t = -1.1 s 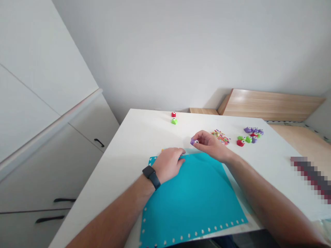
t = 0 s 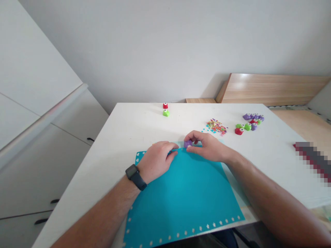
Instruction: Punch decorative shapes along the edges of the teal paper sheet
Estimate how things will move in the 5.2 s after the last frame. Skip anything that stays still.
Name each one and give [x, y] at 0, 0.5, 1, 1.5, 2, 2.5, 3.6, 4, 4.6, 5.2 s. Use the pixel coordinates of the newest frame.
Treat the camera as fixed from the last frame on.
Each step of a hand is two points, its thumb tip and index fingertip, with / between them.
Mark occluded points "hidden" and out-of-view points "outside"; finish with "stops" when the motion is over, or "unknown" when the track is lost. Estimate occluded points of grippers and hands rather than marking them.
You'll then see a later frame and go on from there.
right hand: [189, 150]/[186, 143] [189, 151]/[186, 144] [188, 153]/[184, 144] [188, 155]/[184, 149] [188, 155]/[185, 150] [187, 154]/[185, 151] [189, 155]/[184, 148] [192, 153]/[188, 147] [192, 154]/[188, 149] [191, 154]/[188, 150]

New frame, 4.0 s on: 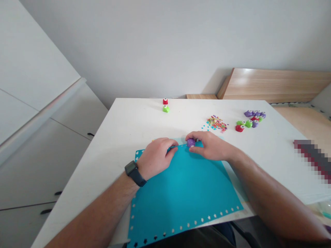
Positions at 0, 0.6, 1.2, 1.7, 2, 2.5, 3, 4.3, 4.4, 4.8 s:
teal paper sheet: [179, 184] [178, 184] [177, 185] [177, 184] [177, 184] [177, 184] [176, 183] [172, 185] stops

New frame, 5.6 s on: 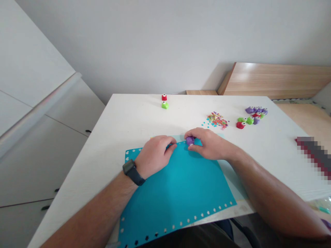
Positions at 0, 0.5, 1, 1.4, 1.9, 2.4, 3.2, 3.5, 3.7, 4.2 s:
purple craft punch: [190, 141] [193, 139] [194, 140] [194, 140] [193, 140] [193, 139] [195, 135] [202, 123] [204, 123] [208, 120]
right hand: [190, 148]/[186, 141] [194, 146]/[190, 140] [194, 147]/[190, 141] [194, 147]/[190, 141] [194, 146]/[190, 141] [193, 145]/[189, 140] [195, 141]/[191, 135] [202, 124]/[199, 124] [205, 118]/[202, 123] [209, 111]/[207, 124]

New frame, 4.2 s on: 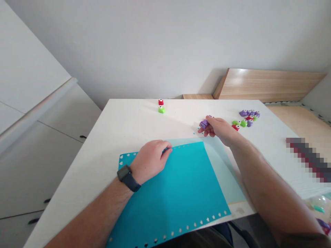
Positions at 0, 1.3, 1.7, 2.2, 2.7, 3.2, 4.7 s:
purple craft punch: [204, 124] [200, 125] [198, 126] [197, 123] [197, 124] [204, 122] [207, 121]
right hand: [205, 115]/[203, 128] [197, 126]/[196, 124] [196, 129]/[195, 126] [197, 122]/[197, 121] [200, 120]/[196, 124] [204, 117]/[204, 121] [206, 116]/[207, 120]

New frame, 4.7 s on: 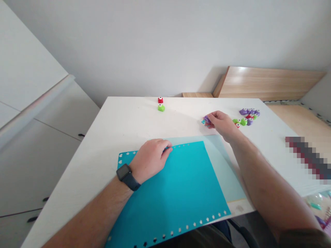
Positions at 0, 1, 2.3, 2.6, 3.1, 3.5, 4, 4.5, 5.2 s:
purple craft punch: [207, 120] [199, 122] [202, 120] [209, 117] [208, 116] [204, 119] [202, 120] [202, 121] [198, 127]
right hand: [206, 114]/[207, 118] [199, 122]/[199, 121] [204, 115]/[203, 120] [210, 110]/[210, 115] [209, 110]/[209, 114] [208, 114]/[203, 114] [206, 114]/[201, 117] [205, 114]/[200, 119] [200, 130]/[195, 120]

